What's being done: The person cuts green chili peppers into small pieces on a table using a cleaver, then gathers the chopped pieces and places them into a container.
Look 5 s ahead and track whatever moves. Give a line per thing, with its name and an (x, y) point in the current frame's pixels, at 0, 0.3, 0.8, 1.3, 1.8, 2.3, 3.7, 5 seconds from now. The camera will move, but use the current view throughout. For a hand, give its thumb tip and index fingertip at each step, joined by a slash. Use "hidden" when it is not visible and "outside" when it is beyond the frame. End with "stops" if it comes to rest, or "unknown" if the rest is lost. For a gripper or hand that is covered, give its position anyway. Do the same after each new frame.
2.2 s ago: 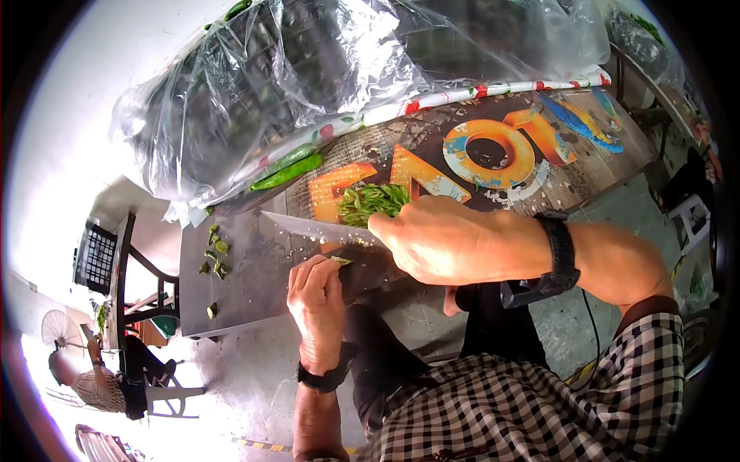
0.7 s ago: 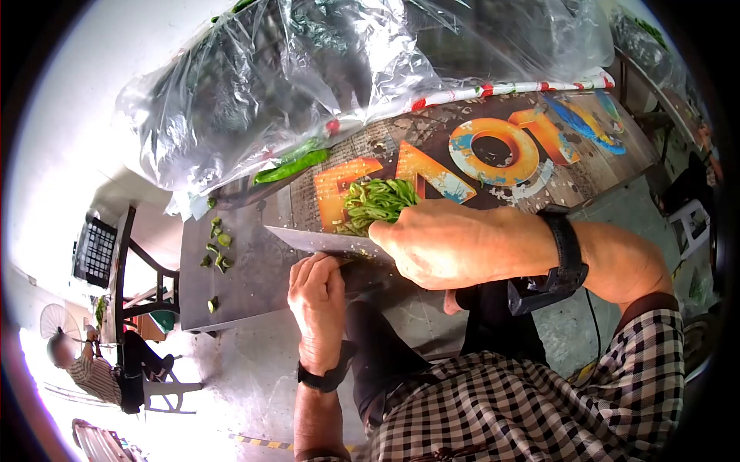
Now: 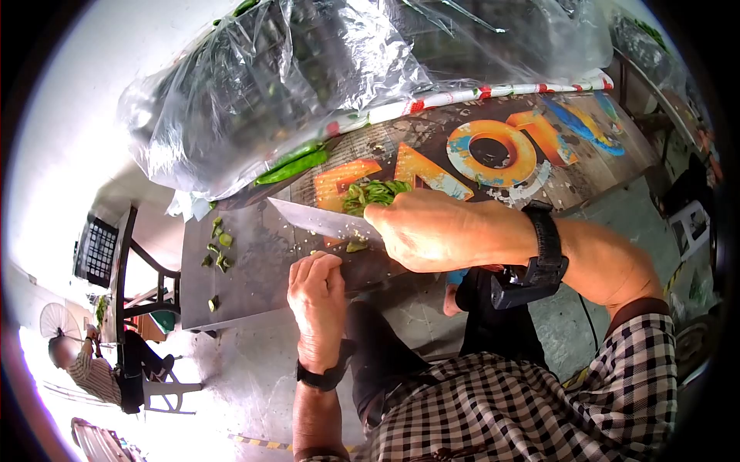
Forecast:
cleaver with red handle: (347, 226) (334, 226) (352, 221) (387, 217) (379, 229) (358, 201) (489, 203) (452, 206)
left hand: (333, 267)/(335, 260) (342, 265)/(347, 250) (347, 264)/(351, 248) (350, 264)/(354, 248) (349, 266)/(353, 248) (350, 265)/(352, 250) (340, 262)/(339, 247) (303, 210)/(307, 205)
right hand: (395, 242)/(403, 239) (378, 239)/(383, 230) (400, 232)/(406, 227) (437, 229)/(443, 220) (431, 240)/(438, 233) (394, 211)/(400, 206) (521, 215)/(512, 219) (490, 225)/(483, 227)

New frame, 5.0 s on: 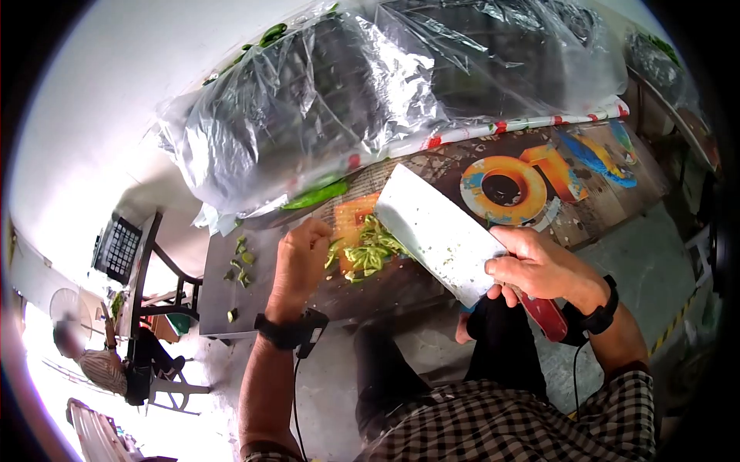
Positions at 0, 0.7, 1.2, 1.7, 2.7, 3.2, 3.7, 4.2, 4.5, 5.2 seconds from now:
cleaver with red handle: (456, 246) (428, 254) (422, 261) (412, 255) (396, 279) (397, 280) (390, 283) (416, 269) (384, 269) (456, 222)
green chili strip: hidden (335, 263) (343, 263) (338, 264) (339, 282) (341, 283) (339, 286) (343, 279) (343, 282) hidden
left hand: (322, 239)/(326, 234) (317, 266)/(314, 259) (328, 265)/(327, 263) (319, 262)/(318, 255) (323, 289)/(325, 284) (323, 288)/(325, 284) (322, 287)/(325, 282) (325, 290)/(325, 285) (330, 287)/(327, 283) (363, 245)/(374, 222)
right hand: (489, 265)/(483, 266) (464, 266)/(473, 269) (472, 274)/(480, 268) (468, 261)/(480, 249) (446, 280)/(454, 273) (446, 283)/(455, 274) (447, 292)/(454, 280) (457, 274)/(468, 264) (436, 279)/(445, 270) (506, 237)/(506, 232)

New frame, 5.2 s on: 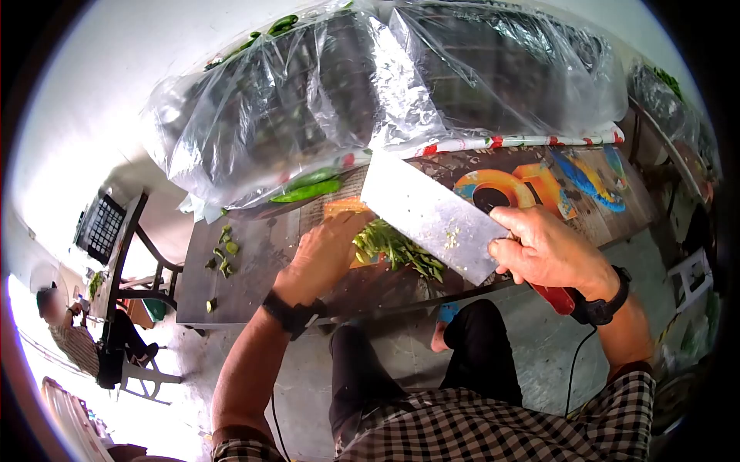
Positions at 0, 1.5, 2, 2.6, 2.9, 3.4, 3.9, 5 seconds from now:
cleaver with red handle: (449, 229) (384, 278) (366, 283) (373, 283) (397, 253) (465, 224) (489, 233) (490, 259)
left hand: (351, 245)/(364, 223) (307, 276)/(308, 270) (300, 278)/(299, 273) (301, 277)/(301, 274) (286, 276)/(292, 271) (350, 237)/(353, 229) (355, 230)/(358, 217) (341, 253)/(344, 231)
right hand: (498, 247)/(497, 243) (437, 288)/(449, 281) (420, 291)/(427, 278) (430, 294)/(442, 283) (440, 261)/(451, 257) (508, 245)/(513, 249) (526, 253)/(517, 253) (512, 286)/(511, 289)

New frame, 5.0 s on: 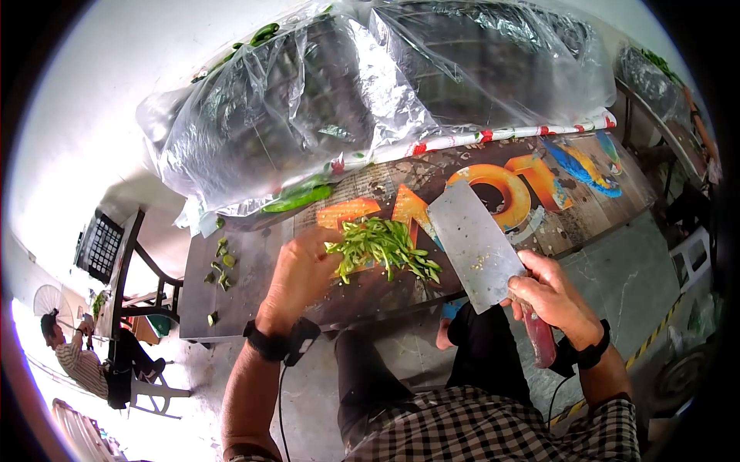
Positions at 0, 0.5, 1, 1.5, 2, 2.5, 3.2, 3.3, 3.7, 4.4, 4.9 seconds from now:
cleaver with red handle: (486, 256) (485, 252) (470, 249) (405, 289) (392, 284) (403, 274) (423, 269) (419, 273) (412, 288) (405, 289) (492, 240)
green chili strip: hidden hidden hidden (315, 274) (328, 286) (347, 293) (358, 275) (358, 276) (356, 280) hidden hidden
left hand: (336, 259)/(338, 237) (343, 228)/(345, 222) (337, 225)/(338, 225) (305, 271)/(305, 273) (314, 296)/(318, 282) (338, 299)/(342, 282) (353, 284)/(355, 272) (354, 285)/(353, 276) (346, 290)/(349, 281) (347, 294)/(349, 285) (366, 276)/(371, 265)
right hand: (510, 282)/(510, 285) (513, 280)/(507, 279) (505, 281)/(501, 278) (437, 298)/(440, 296) (435, 298)/(440, 295) (445, 293)/(449, 286) (465, 287)/(470, 281) (466, 293)/(471, 287) (461, 304)/(453, 289) (459, 313)/(465, 301) (527, 266)/(521, 265)

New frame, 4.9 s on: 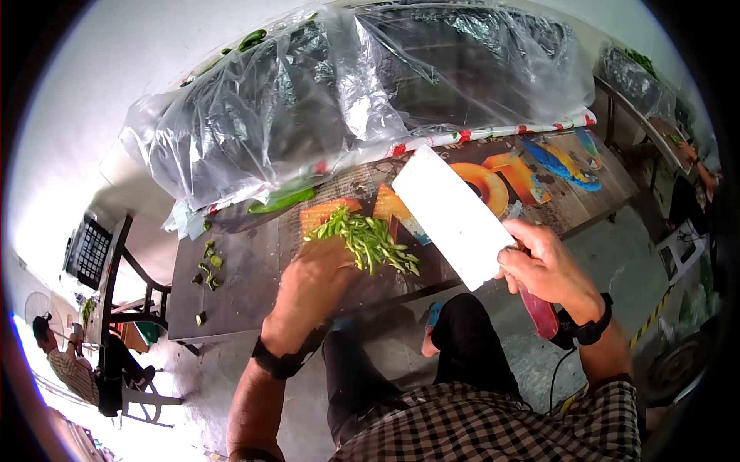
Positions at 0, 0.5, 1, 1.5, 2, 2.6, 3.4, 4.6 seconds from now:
cleaver with red handle: (467, 231) (473, 245) (475, 245) (474, 246) (472, 248) (471, 247) (468, 250) (461, 253)
left hand: (347, 270)/(352, 259) (319, 268)/(321, 259) (314, 247)/(318, 235) (308, 240)/(312, 231) (341, 223)/(346, 211) (339, 214)/(339, 206) (322, 228)/(320, 223) (316, 204)/(317, 200)
right hand: (502, 254)/(497, 254) (511, 273)/(497, 263) (508, 271)/(498, 269) (509, 273)/(498, 272) (507, 274)/(495, 271) (506, 274)/(491, 268) (500, 276)/(488, 272) (493, 278)/(480, 275)

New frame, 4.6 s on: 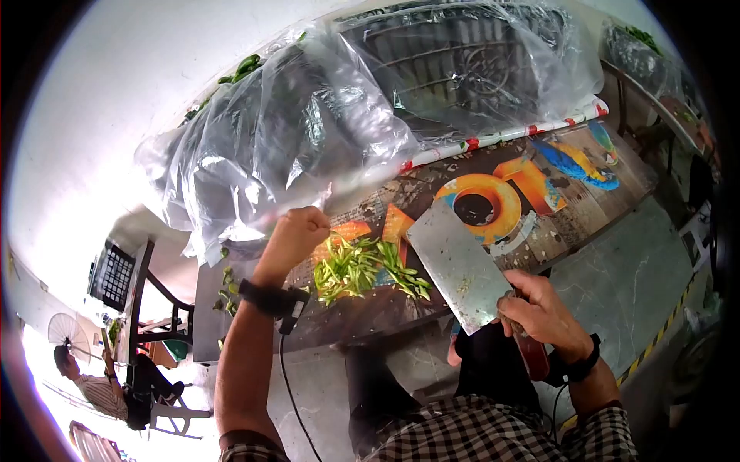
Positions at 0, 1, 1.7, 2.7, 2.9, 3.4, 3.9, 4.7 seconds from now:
cleaver with red handle: (468, 277) (469, 275) (427, 279) (374, 284) (385, 284) (415, 282) (505, 277) outside
pile of sliced green chili: (364, 268) (364, 268) (369, 262) (359, 249) (370, 262) (394, 260) (471, 244) outside
left hand: (323, 231)/(325, 227) (299, 271)/(303, 260) (360, 279)/(322, 241) (367, 242)/(345, 227) (357, 227)/(348, 215) (306, 235)/(324, 226) (314, 291)/(316, 278) (333, 315)/(332, 302)
right hand: (502, 302)/(489, 299) (503, 302)/(497, 299) (444, 297)/(439, 293) (375, 298)/(365, 291) (385, 294)/(376, 290) (434, 297)/(422, 296) (551, 283)/(523, 277) outside

